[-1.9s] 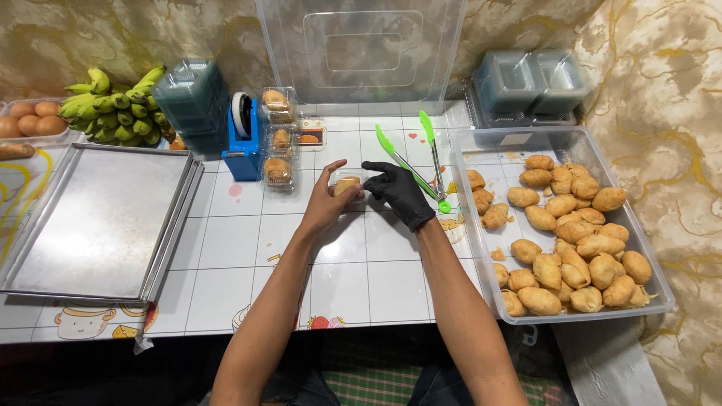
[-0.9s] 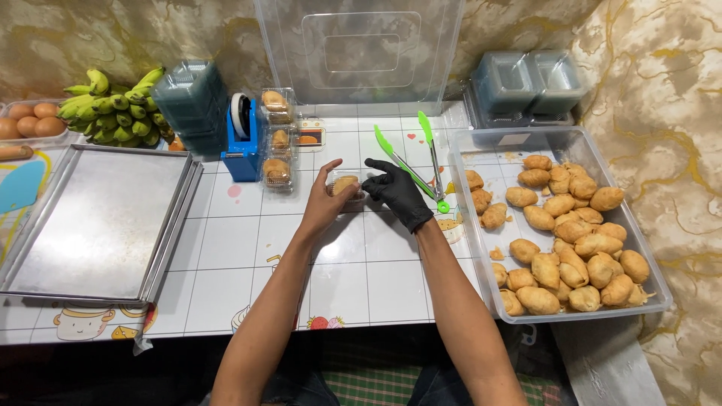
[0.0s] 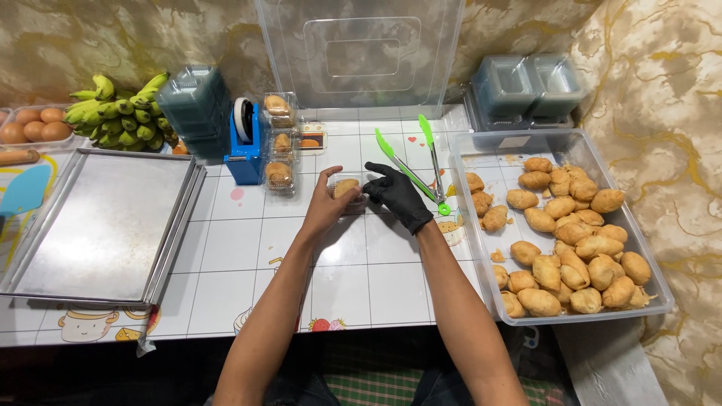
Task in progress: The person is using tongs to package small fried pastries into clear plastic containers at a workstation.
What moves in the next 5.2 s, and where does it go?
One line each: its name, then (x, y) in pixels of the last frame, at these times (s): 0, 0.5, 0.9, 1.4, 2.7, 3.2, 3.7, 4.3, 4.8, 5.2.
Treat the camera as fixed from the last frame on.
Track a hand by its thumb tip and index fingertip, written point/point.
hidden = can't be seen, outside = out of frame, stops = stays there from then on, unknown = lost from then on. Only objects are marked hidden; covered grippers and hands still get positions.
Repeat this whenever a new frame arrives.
clear clamshell container with pastry inside: (346, 191) (349, 183) (350, 185) (355, 185) (275, 131) stops
left hand: (364, 192)/(344, 168) (357, 188)/(340, 170) (353, 185)/(336, 168) (357, 187)/(343, 170) (220, 163)/(234, 172) (219, 162)/(233, 172) (219, 162)/(234, 171) (219, 162)/(234, 170) (219, 161)/(235, 170) (226, 163)/(239, 166)
right hand: (364, 191)/(367, 167) (362, 193)/(369, 175) (370, 197)/(369, 196) (362, 195)/(365, 193) (268, 131)/(284, 143) (271, 135)/(288, 149) (271, 135)/(286, 149) (272, 134)/(286, 149) (282, 127)/(297, 142) (326, 152)/(329, 152)

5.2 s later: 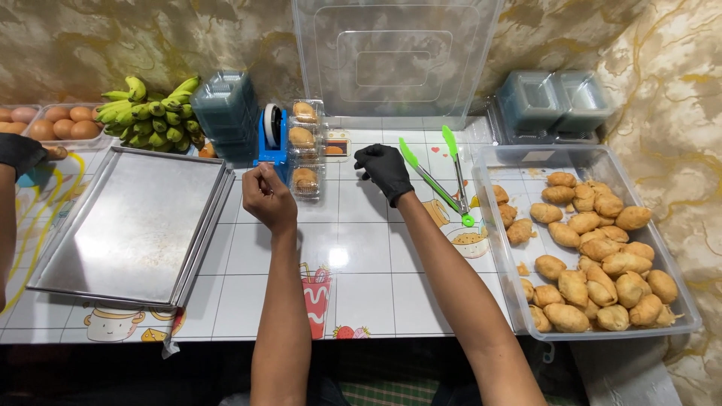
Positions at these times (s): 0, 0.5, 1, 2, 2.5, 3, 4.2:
clear plastic clamshell container: hidden hidden hidden hidden (273, 57) (409, 164) (399, 178)
clear plastic clamshell container: hidden hidden hidden hidden (273, 55) (408, 163) (398, 177)
left hand: (260, 167)/(272, 170) (271, 167)/(280, 162) (242, 120)/(236, 102) (210, 94)/(215, 95) (273, 81)/(275, 70) (402, 182)/(400, 175) (403, 214)/(401, 193)
right hand: (355, 159)/(357, 159) (396, 181)/(397, 182) (398, 182)/(399, 183) (402, 181)/(401, 187) (399, 179)/(399, 185) (413, 175)/(419, 159) (396, 196)/(401, 167)

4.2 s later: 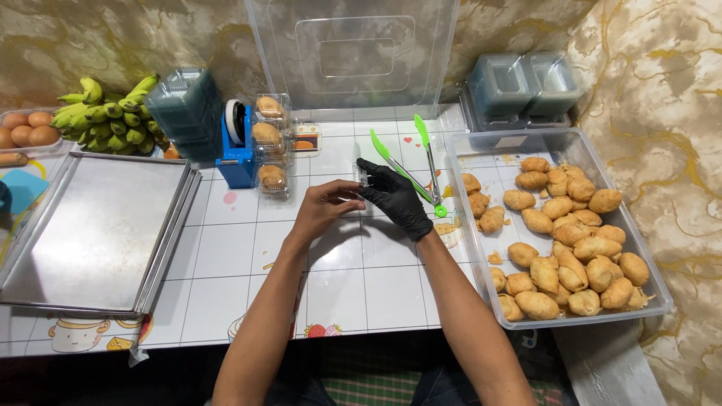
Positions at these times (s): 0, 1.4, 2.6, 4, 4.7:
clear plastic clamshell container: (360, 171) (356, 168) (360, 169) (362, 190) (359, 191)
clear plastic clamshell container: (359, 170) (354, 167) (356, 167) (348, 179) (238, 90)
left hand: (365, 209)/(362, 187) (364, 212)/(365, 182) (356, 195)/(361, 185) (347, 184)/(354, 179) (228, 107)/(238, 105)
right hand: (358, 190)/(362, 160) (368, 180)/(371, 157) (358, 192)/(372, 152) (362, 185)/(376, 175) (367, 191)/(372, 181)

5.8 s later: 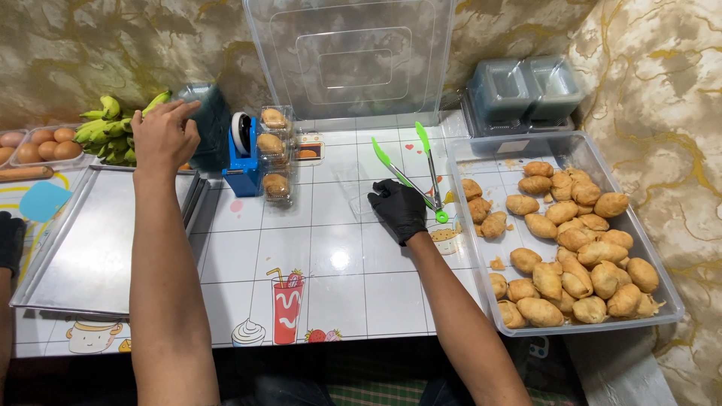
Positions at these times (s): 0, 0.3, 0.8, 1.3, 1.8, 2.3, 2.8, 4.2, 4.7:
green-tipped metal tongs: (416, 174) (416, 174) (416, 174) (416, 174) (415, 172) (404, 158) (388, 134) (621, 208) (623, 228)
left hand: (188, 124)/(199, 106) (201, 126)/(200, 99) (358, 188)/(348, 164) (351, 202)/(349, 175) (354, 208)/(350, 178) (352, 208)/(349, 178) (355, 207)/(351, 178) (353, 200)/(352, 180) (351, 197)/(352, 180)
right hand: (371, 195)/(375, 188) (370, 195)/(376, 185) (372, 189)/(379, 186) (370, 186)/(374, 181) (390, 182)/(414, 170) (392, 166)/(402, 166) (370, 138)/(397, 136) (613, 228)/(614, 192) (616, 245)/(622, 222)

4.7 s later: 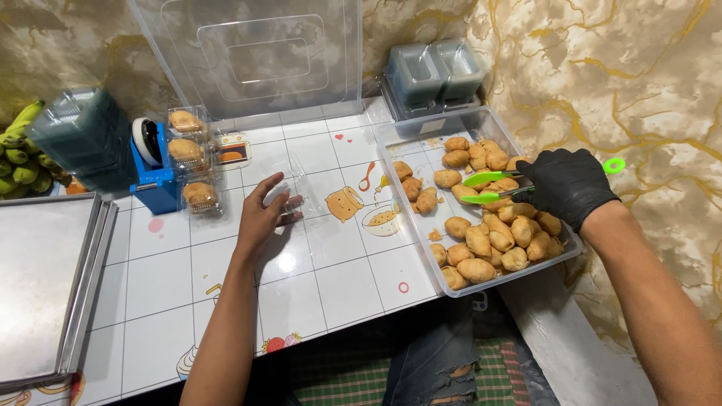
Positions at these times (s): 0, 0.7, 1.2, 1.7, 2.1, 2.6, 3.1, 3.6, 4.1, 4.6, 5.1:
green-tipped metal tongs: (528, 183) (521, 186) (518, 186) (461, 161) (350, 189) (354, 171) (335, 141) (342, 160) (339, 166) stops
oval fried pastry: (482, 180) (482, 180) (482, 180) (396, 171) (303, 207) (299, 206) (292, 199) (293, 200) (297, 201) stops
left hand: (286, 192)/(284, 175) (284, 188)/(285, 174) (284, 190)/(284, 175) (289, 190)/(292, 176) (286, 197)/(289, 179) (286, 197)/(286, 176) (274, 187)/(273, 171) (276, 187)/(276, 170) (274, 197)/(278, 172) (274, 202)/(280, 173) (276, 203)/(270, 168)
right hand: (524, 198)/(527, 178) (499, 203)/(526, 191) (506, 203)/(523, 186) (443, 183)/(458, 152) (351, 208)/(351, 176) (355, 196)/(356, 148) (322, 146)/(343, 141) (327, 172)/(353, 167) (295, 172)/(301, 162) (299, 193)/(300, 179) (303, 191)/(301, 181)

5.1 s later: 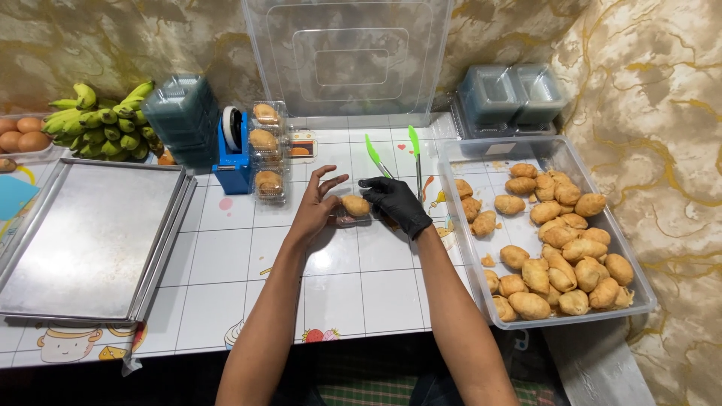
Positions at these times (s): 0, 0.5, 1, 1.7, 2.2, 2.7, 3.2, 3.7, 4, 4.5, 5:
left hand: (338, 203)/(337, 169) (340, 200)/(347, 180) (339, 201)/(349, 187) (337, 199)/(349, 188) (349, 200)/(349, 191) (348, 196)/(341, 179) (351, 199)/(345, 181) (349, 207)/(342, 184) (350, 211)/(337, 186) (344, 198)/(336, 179) (214, 159)/(213, 160)
right hand: (362, 195)/(362, 185) (361, 198)/(363, 184) (373, 176)/(364, 187) (356, 199)/(359, 190) (357, 201)/(360, 186) (355, 196)/(359, 187) (354, 199)/(357, 187) (355, 196)/(361, 180) (356, 202)/(359, 186) (359, 195)/(371, 180) (359, 195)/(370, 178)

